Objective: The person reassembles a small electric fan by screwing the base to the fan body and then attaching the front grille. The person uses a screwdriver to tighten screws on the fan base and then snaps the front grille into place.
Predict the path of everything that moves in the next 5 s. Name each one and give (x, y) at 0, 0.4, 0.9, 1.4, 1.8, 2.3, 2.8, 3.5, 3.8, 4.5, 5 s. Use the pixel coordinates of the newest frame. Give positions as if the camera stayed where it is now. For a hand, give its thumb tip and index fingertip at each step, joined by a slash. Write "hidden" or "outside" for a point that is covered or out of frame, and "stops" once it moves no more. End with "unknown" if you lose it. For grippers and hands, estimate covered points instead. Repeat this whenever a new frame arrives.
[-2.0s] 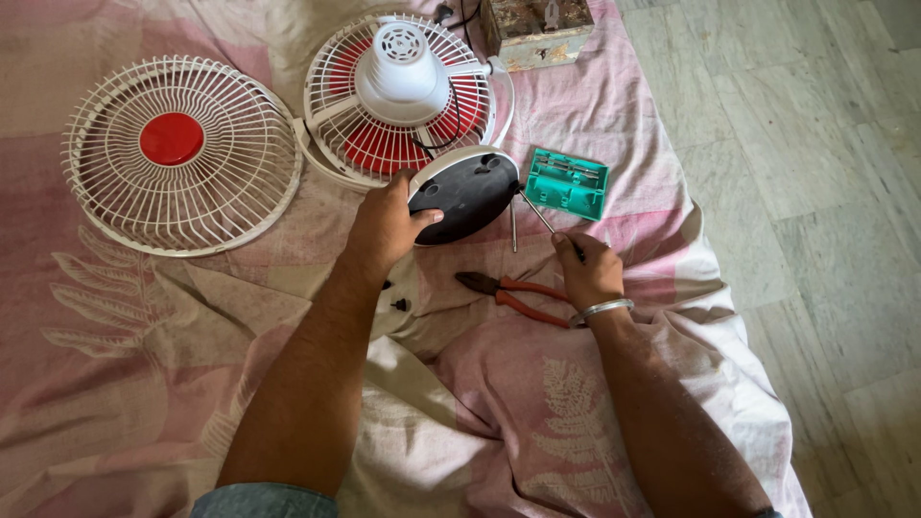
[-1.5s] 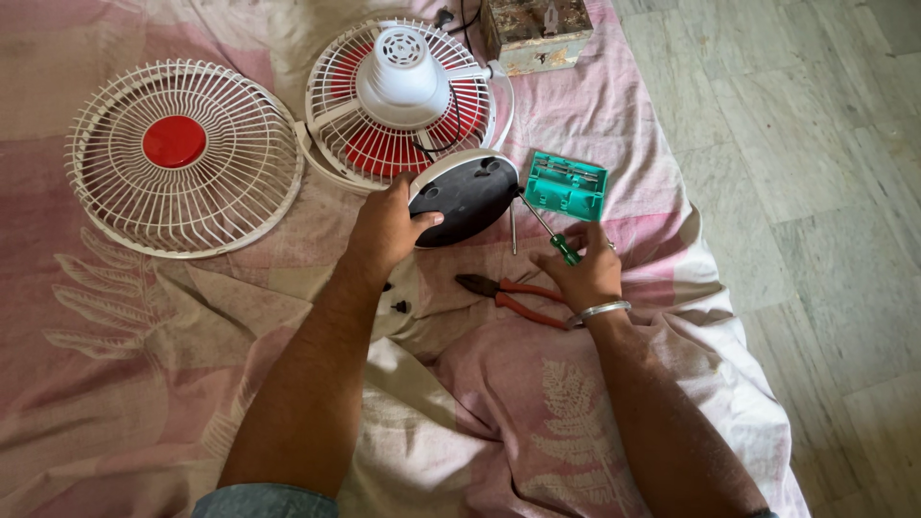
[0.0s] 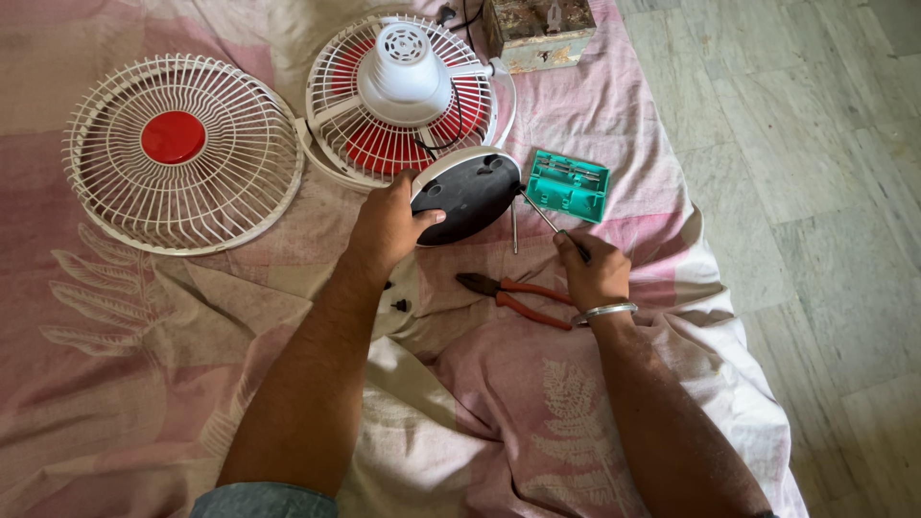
right hand: (559, 239)/(568, 237) (552, 240)/(566, 239) (555, 239)/(558, 243) (558, 229)/(565, 239) (556, 237)/(566, 238) (551, 235)/(552, 251) (558, 238)/(564, 243) (555, 230)/(543, 239) (546, 233)/(557, 219) (545, 237)/(553, 219) (555, 217)/(540, 231)

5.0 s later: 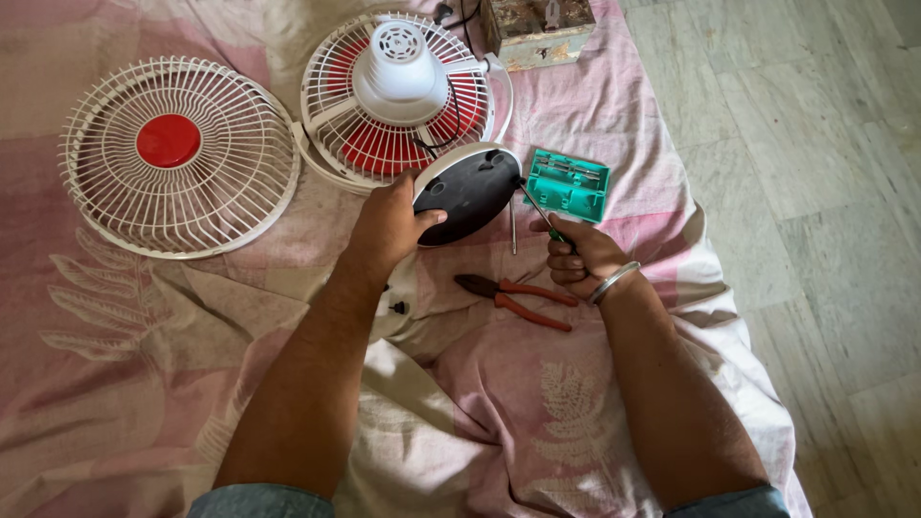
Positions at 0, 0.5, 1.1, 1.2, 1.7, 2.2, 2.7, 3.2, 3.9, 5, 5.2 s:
green-handled screwdriver: (550, 226) (551, 231) (571, 262) (571, 262) (571, 262) (571, 262) (571, 262) (571, 262) (569, 255) (531, 266) (531, 265)
small black rubber foot: (399, 308) (399, 308) (399, 308) (399, 308) (432, 270) (501, 228) (499, 225) (496, 226) stops
right hand: (554, 215)/(539, 230) (545, 246)/(555, 242) (467, 288)/(457, 272) (422, 312)/(399, 295) (431, 280)/(428, 262) (505, 234)/(503, 222) (506, 226)/(505, 217) (504, 226)/(505, 220) (565, 243)/(572, 236) (540, 278)/(543, 270) (540, 275)/(541, 266)

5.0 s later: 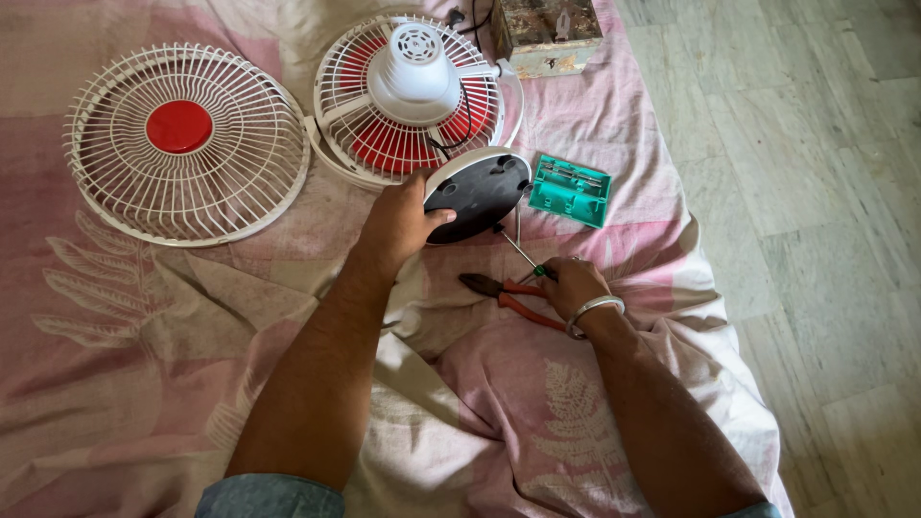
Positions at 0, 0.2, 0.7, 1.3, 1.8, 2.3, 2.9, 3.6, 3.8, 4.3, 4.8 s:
red-handled pliers: (508, 294) (508, 294) (508, 294) (508, 294) (508, 294) (508, 294) (508, 294) (508, 294) (516, 285) (504, 304) (521, 307)
left hand: (454, 218)/(431, 185) (457, 216)/(432, 184) (483, 278)/(464, 272) (490, 258)/(500, 214) (493, 256)/(502, 214) (492, 255)/(500, 214) (493, 254)/(500, 215) (498, 261)/(496, 247) (498, 311)/(501, 281) (480, 329)/(478, 301) (507, 318)/(513, 289)
right hand: (541, 279)/(544, 272) (541, 277)/(542, 268) (539, 276)/(541, 268) (540, 278)/(542, 271) (541, 279)/(539, 278) (540, 279)/(539, 276) (534, 272)/(543, 268) (533, 280)/(538, 276) (532, 272)/(530, 270) (537, 260)/(542, 258) (538, 264)/(543, 271)

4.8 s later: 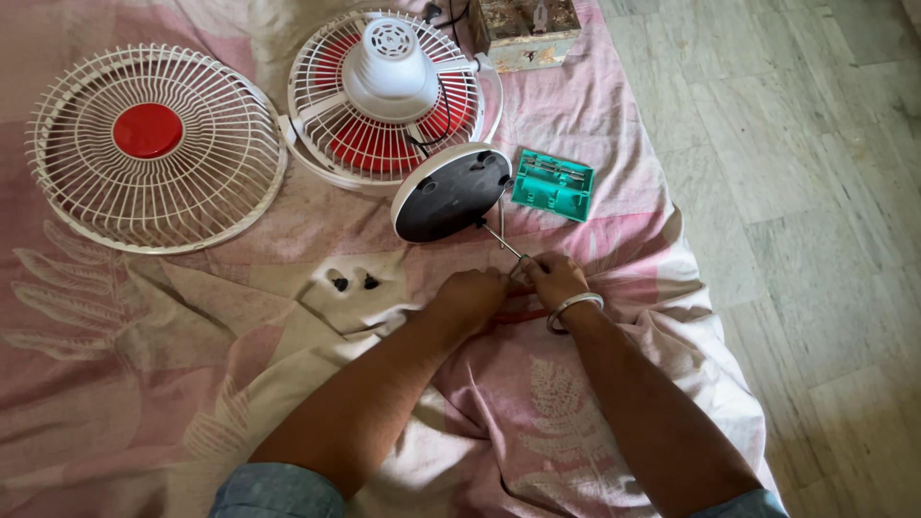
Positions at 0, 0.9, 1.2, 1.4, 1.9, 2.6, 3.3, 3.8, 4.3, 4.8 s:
red-handled pliers: (504, 307) (295, 231) (298, 222) (299, 236) (287, 248) stops
left hand: (493, 316)/(499, 286) (299, 279)/(289, 250) (304, 253)/(279, 227) (301, 264)/(275, 240) (401, 293)/(386, 259) (504, 250)/(511, 255) (501, 243)/(506, 248) (502, 242)/(506, 245) (501, 235)/(510, 242) (496, 234)/(507, 240)
right hand: (522, 261)/(528, 267) (522, 270)/(535, 263) (510, 272)/(515, 280) (515, 270)/(529, 257) (502, 275)/(522, 265) (506, 291)/(521, 264) (511, 273)/(517, 270) (512, 270)/(520, 273) (510, 263)/(521, 280) (508, 253)/(508, 271)

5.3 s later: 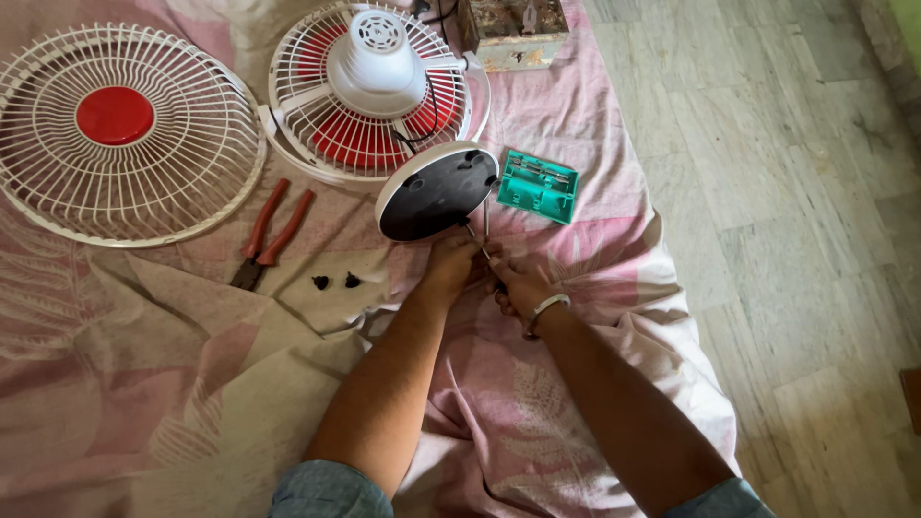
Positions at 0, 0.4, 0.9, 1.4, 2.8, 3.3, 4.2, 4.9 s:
green-handled screwdriver: (491, 260) (488, 262) (489, 262) (489, 261) (489, 262) (502, 280) (524, 287) (524, 287)
small black rubber foot: (353, 281) (353, 281) (353, 281) (353, 281) (353, 281) (379, 284) (434, 290) (414, 256)
left hand: (479, 239)/(487, 247) (477, 241)/(487, 245) (484, 241)/(493, 248) (478, 237)/(487, 246) (472, 248)/(476, 257) (374, 294)/(364, 289) (439, 312)/(440, 288) (404, 249)/(393, 224)
right hand: (491, 261)/(489, 273) (485, 267)/(496, 266) (485, 271)/(490, 253) (486, 273)/(493, 259) (482, 258)/(485, 267) (497, 291)/(504, 282) (443, 293)/(440, 286) (426, 257)/(431, 250)

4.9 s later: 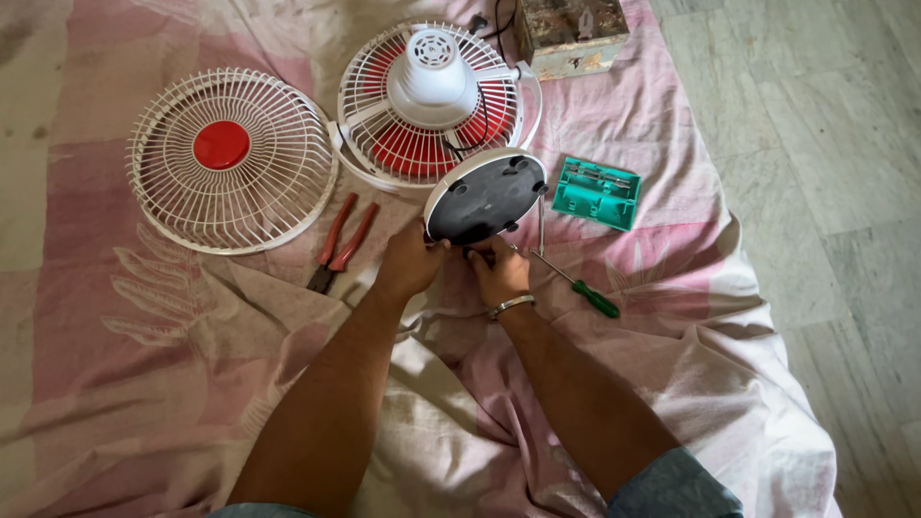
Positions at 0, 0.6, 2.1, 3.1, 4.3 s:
green-handled screwdriver: (574, 283) (574, 283) (490, 306) (483, 298) (481, 299)
left hand: (448, 243)/(439, 220) (458, 255)/(451, 265) (460, 239)/(462, 252) stops
right hand: (473, 251)/(478, 245) (469, 246)/(477, 243) (492, 321)/(497, 306) (482, 313)/(491, 314) (479, 314)/(491, 312)

